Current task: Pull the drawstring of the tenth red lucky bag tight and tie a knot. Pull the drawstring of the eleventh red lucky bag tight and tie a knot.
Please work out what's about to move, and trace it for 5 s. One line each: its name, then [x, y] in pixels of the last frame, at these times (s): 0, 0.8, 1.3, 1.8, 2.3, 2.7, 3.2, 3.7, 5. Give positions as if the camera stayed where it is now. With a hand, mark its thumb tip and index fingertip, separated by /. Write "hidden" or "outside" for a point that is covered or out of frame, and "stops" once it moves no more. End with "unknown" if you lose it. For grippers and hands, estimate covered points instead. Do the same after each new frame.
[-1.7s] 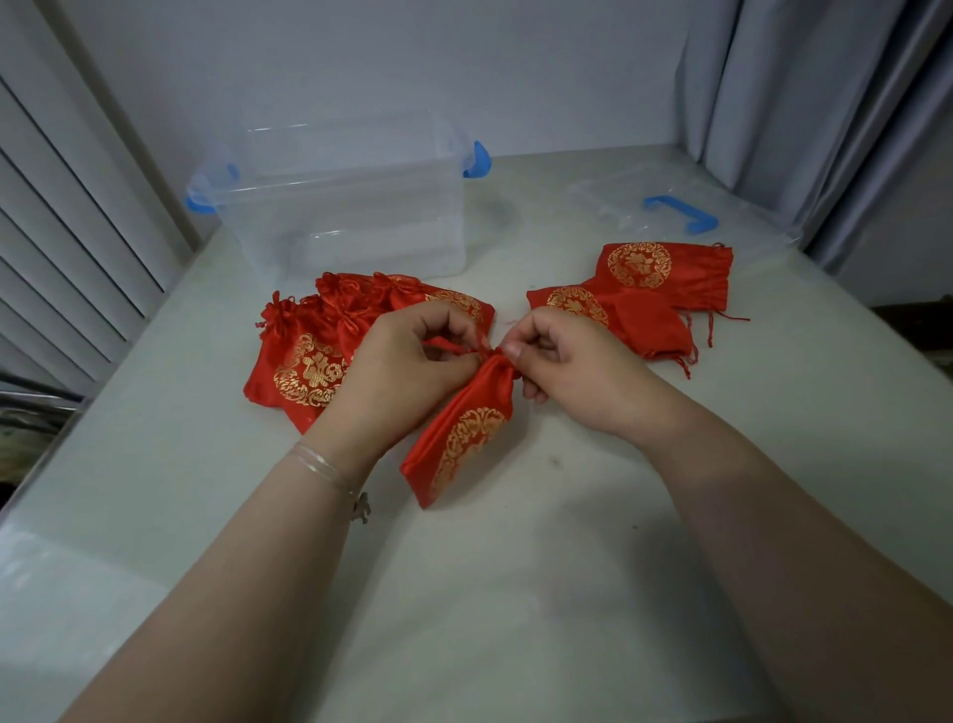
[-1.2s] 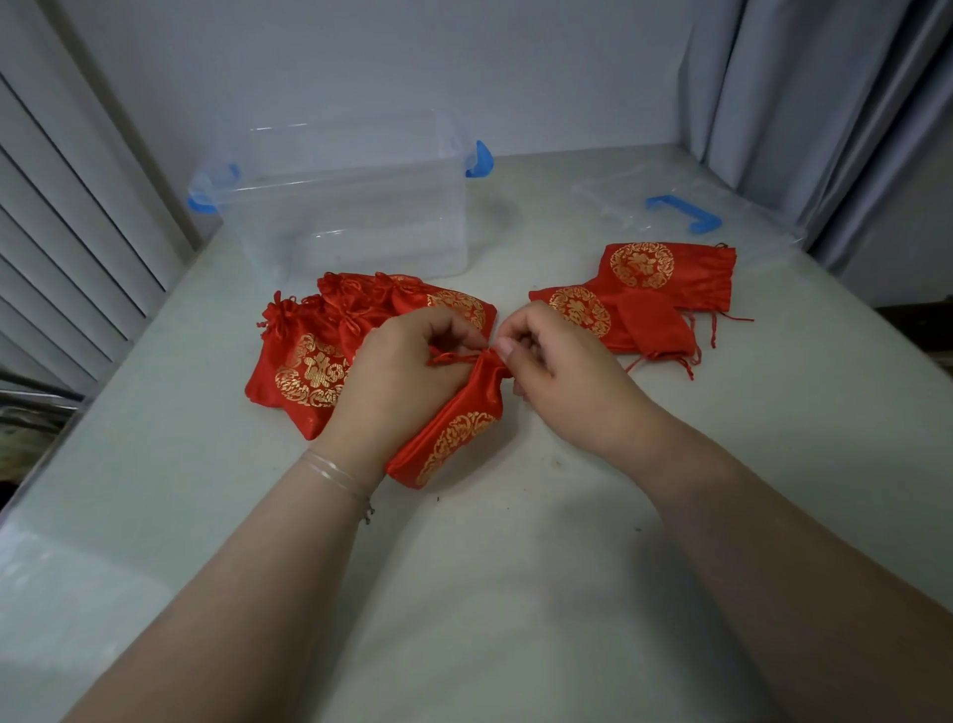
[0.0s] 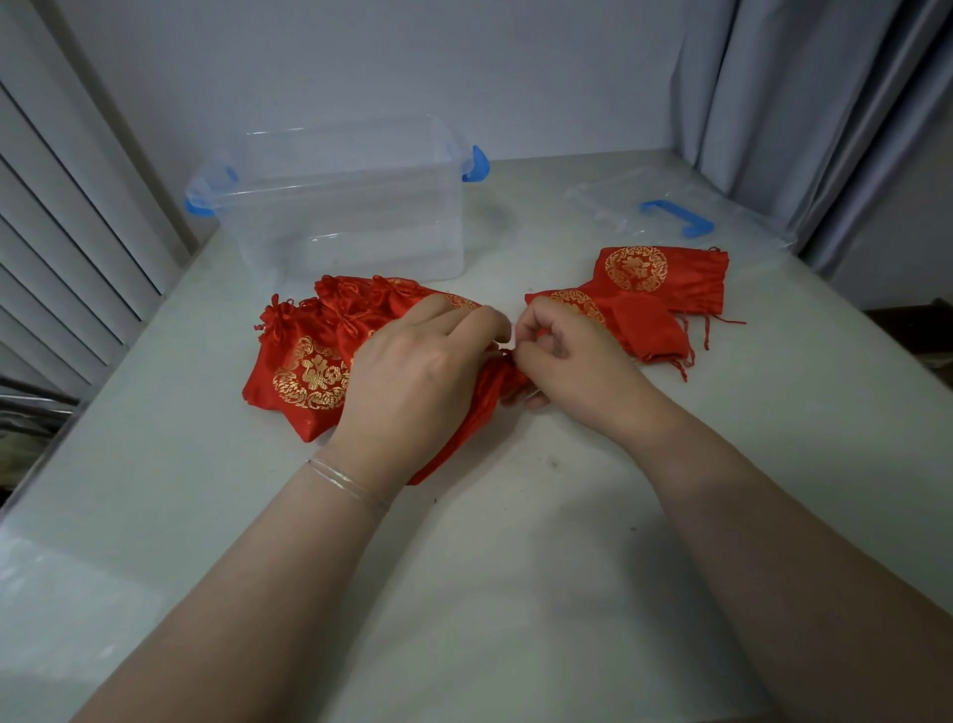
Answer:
red drawstring bag with gold emblem: [474, 413] [473, 418] [414, 355] [424, 323] [424, 323] [424, 323] hidden hidden hidden
small plain red drawstring pouch: [648, 326] [648, 326] [626, 314] [567, 289] [495, 396] [494, 402] [464, 352] [449, 389] [471, 399]
left hand: [485, 336]/[487, 336] [491, 354]/[493, 307] [396, 335]/[385, 312] [463, 301]/[450, 280] [505, 378]/[509, 363] [501, 333]/[518, 350] [425, 287]/[459, 294] [463, 301]/[469, 302] [483, 331]/[480, 336]
right hand: [516, 343]/[517, 352] [513, 319]/[514, 315] [614, 348]/[629, 315] [582, 275]/[583, 245] [528, 295]/[522, 330] [538, 281]/[510, 327] [538, 311]/[564, 339] [514, 331]/[550, 347] [491, 321]/[501, 350]

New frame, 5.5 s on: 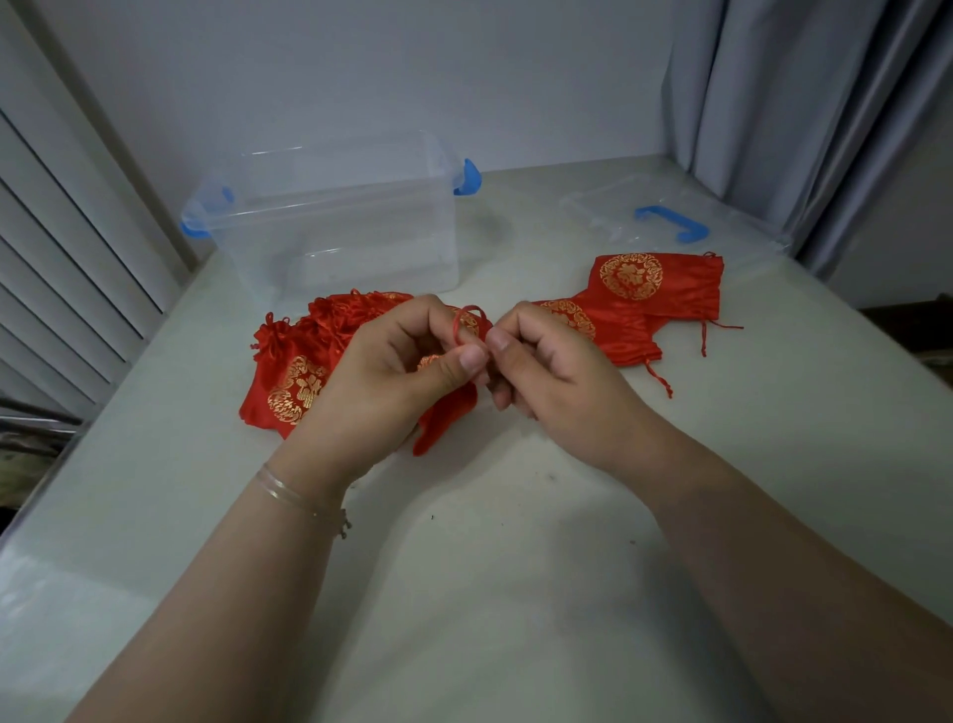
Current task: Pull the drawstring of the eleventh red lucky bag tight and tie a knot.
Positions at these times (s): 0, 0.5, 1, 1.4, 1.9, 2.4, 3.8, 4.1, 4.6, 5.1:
small plain red drawstring pouch: [445, 414] [475, 401] [478, 402] [507, 421] [493, 417] [486, 419] [478, 399] [471, 399] [474, 406] [479, 429]
left hand: [493, 349]/[474, 352] [473, 332]/[471, 335] [472, 352]/[468, 350] [486, 372]/[475, 354] [477, 368]/[489, 360] [486, 363]/[490, 355] [482, 342]/[487, 369] [465, 322]/[478, 363] [462, 342]/[472, 362] [492, 391]/[488, 383]
right hand: [485, 336]/[486, 364] [493, 328]/[489, 353] [509, 317]/[519, 344] [491, 360]/[479, 358] [484, 361]/[489, 366] [493, 378]/[492, 371] [506, 366]/[496, 372] [501, 358]/[501, 361] [492, 349]/[495, 347] [485, 382]/[477, 368]

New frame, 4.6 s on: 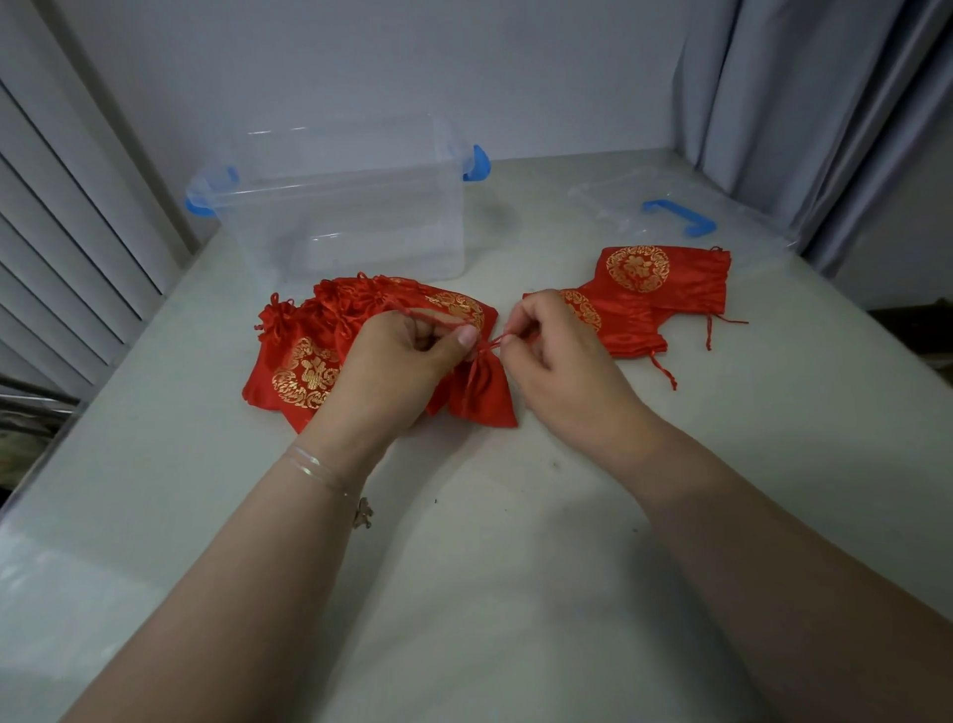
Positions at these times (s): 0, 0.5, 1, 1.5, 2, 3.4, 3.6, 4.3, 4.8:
small plain red drawstring pouch: [482, 391] [487, 414] [500, 411] [500, 389] [503, 373] [516, 402] [509, 411] [490, 412] [508, 393]
left hand: [472, 327]/[482, 347] [501, 377]/[497, 368] [503, 365]/[503, 366] [475, 344]/[484, 335] [479, 362]/[479, 351] [503, 348]/[504, 337] [492, 351]/[486, 345] [466, 336]/[460, 346] [500, 360]/[493, 309]
right hand: [502, 335]/[506, 333] [494, 368]/[486, 353] [486, 335]/[494, 374] [493, 344]/[501, 354] [495, 340]/[480, 316] [505, 355]/[488, 350] [509, 365]/[497, 352] [508, 380]/[512, 383] [512, 330]/[510, 327]

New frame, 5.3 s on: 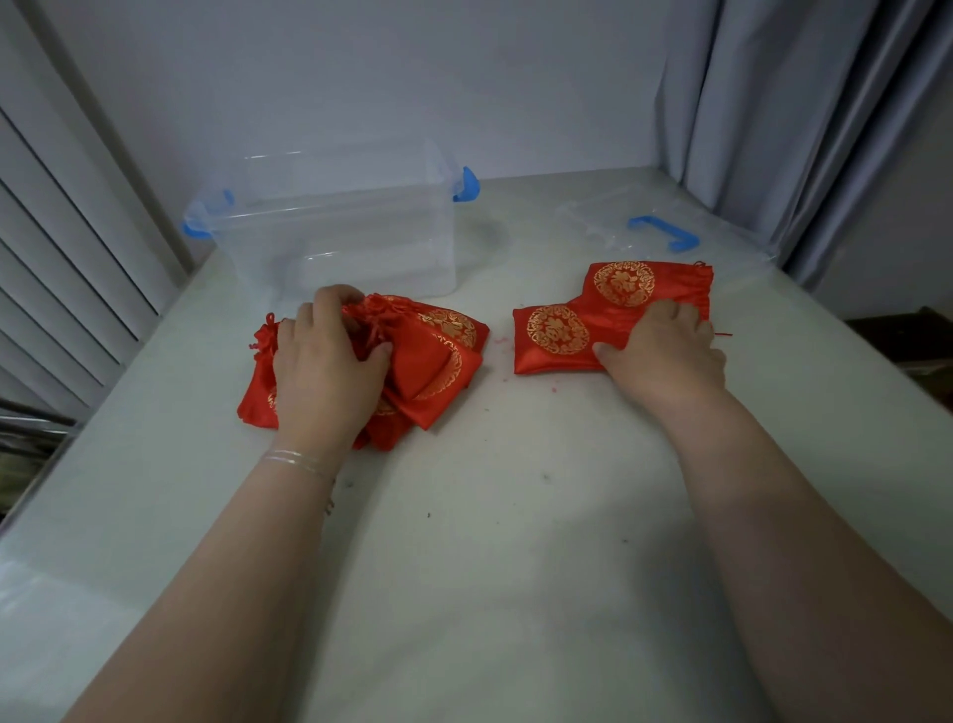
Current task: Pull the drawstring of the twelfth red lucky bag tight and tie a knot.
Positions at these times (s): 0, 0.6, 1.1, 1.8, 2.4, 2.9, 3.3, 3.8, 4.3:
small plain red drawstring pouch: [366, 340] hidden hidden hidden hidden hidden hidden hidden [396, 347]
red drawstring bag with gold emblem: [576, 335] [569, 314] [502, 394] [522, 368] [513, 367] [529, 374] [524, 382] [531, 421] [522, 467]
left hand: [386, 343]/[358, 297] [448, 330]/[440, 312] [450, 313]/[458, 364] [409, 306]/[417, 292] [444, 322]/[446, 359] [419, 317]/[435, 357] [405, 293]/[429, 338] [458, 314]/[474, 313] [501, 375]/[494, 354]
right hand: [597, 340]/[659, 305] [589, 291]/[601, 285] [518, 328]/[511, 340] [575, 277]/[535, 282] [597, 269]/[547, 265] [661, 263]/[648, 273] [524, 296]/[508, 300] [514, 309]/[514, 321] [473, 356]/[471, 358]

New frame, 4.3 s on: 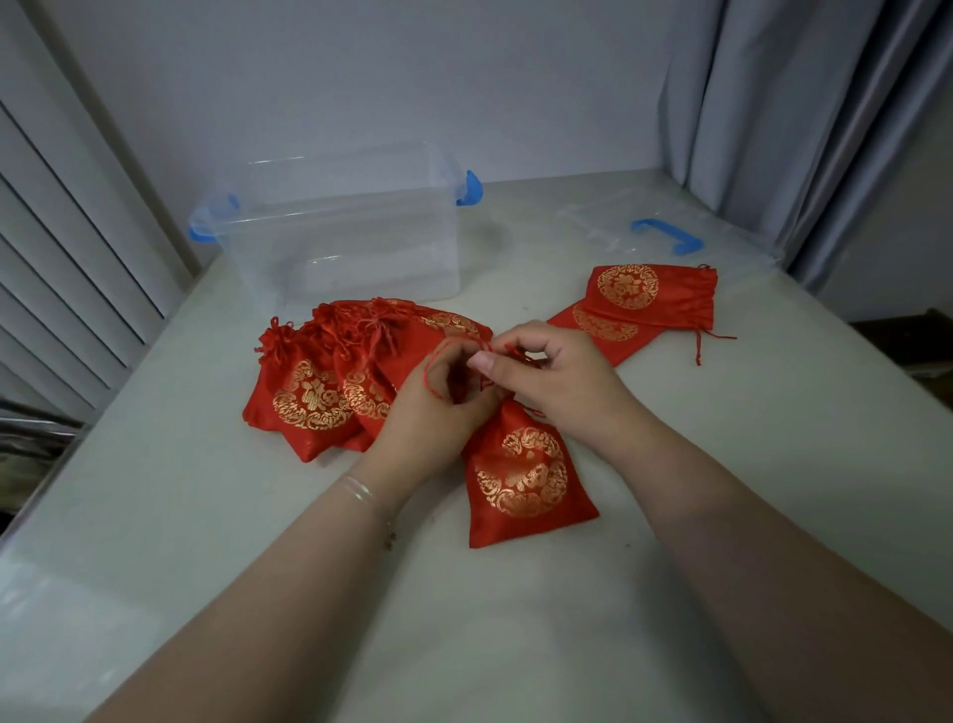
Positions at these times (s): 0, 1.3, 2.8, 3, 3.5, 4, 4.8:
red drawstring bag with gold emblem: [524, 473] [518, 498] [487, 461] [488, 464] [488, 445] [485, 436] [481, 435]
left hand: [503, 379]/[496, 358] [504, 407]/[498, 413] [470, 380]/[480, 374] [478, 373]/[486, 376] [471, 363]/[505, 338] [441, 375]/[477, 356] [476, 352]/[468, 369]
right hand: [475, 361]/[473, 362] [533, 334]/[526, 347] [500, 366]/[486, 355] [506, 374]/[488, 363] [516, 364]/[516, 365] [524, 353]/[518, 358] [520, 357]/[522, 357]

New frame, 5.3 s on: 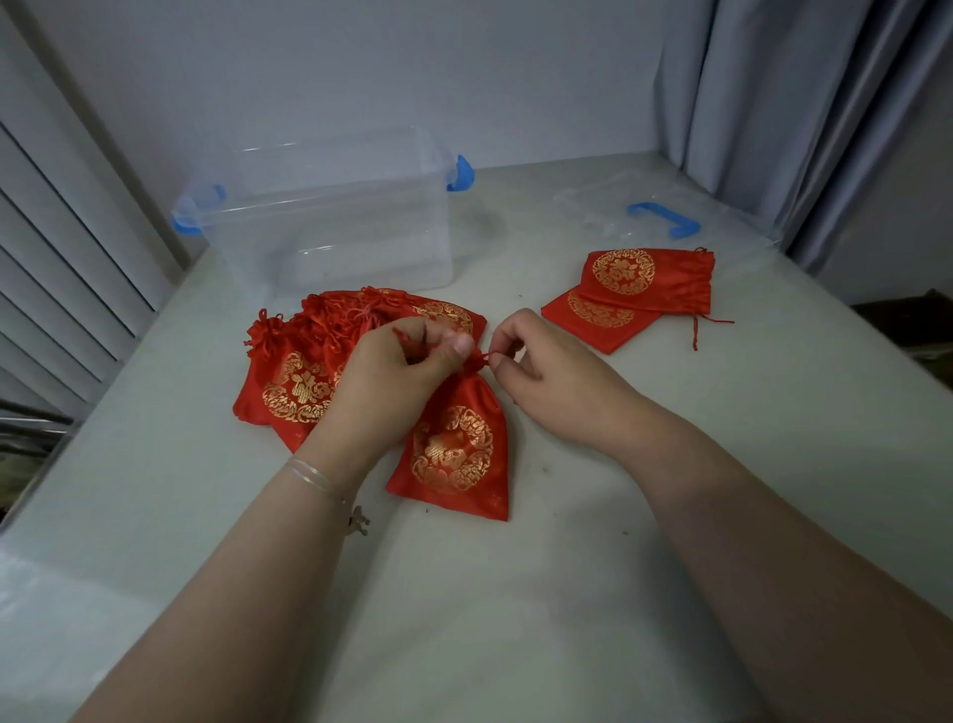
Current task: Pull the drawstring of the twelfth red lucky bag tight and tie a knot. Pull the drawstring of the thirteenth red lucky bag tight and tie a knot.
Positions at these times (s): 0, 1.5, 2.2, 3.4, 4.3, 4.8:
red drawstring bag with gold emblem: [457, 443] [475, 447] [476, 449] [470, 436] [425, 349] [449, 373]
red drawstring bag with gold emblem: [648, 279] [648, 279] [648, 279] [648, 279] [648, 278] [579, 255]
left hand: [471, 338]/[470, 358] [483, 374]/[475, 357] [466, 356]/[475, 349] [476, 354]/[469, 361] [394, 342]/[382, 318] [444, 312]/[451, 326]
right hand: [487, 355]/[491, 354] [486, 359]/[464, 345] [474, 348]/[486, 367] [512, 356]/[514, 357] [600, 319]/[611, 311] [588, 283]/[593, 259]

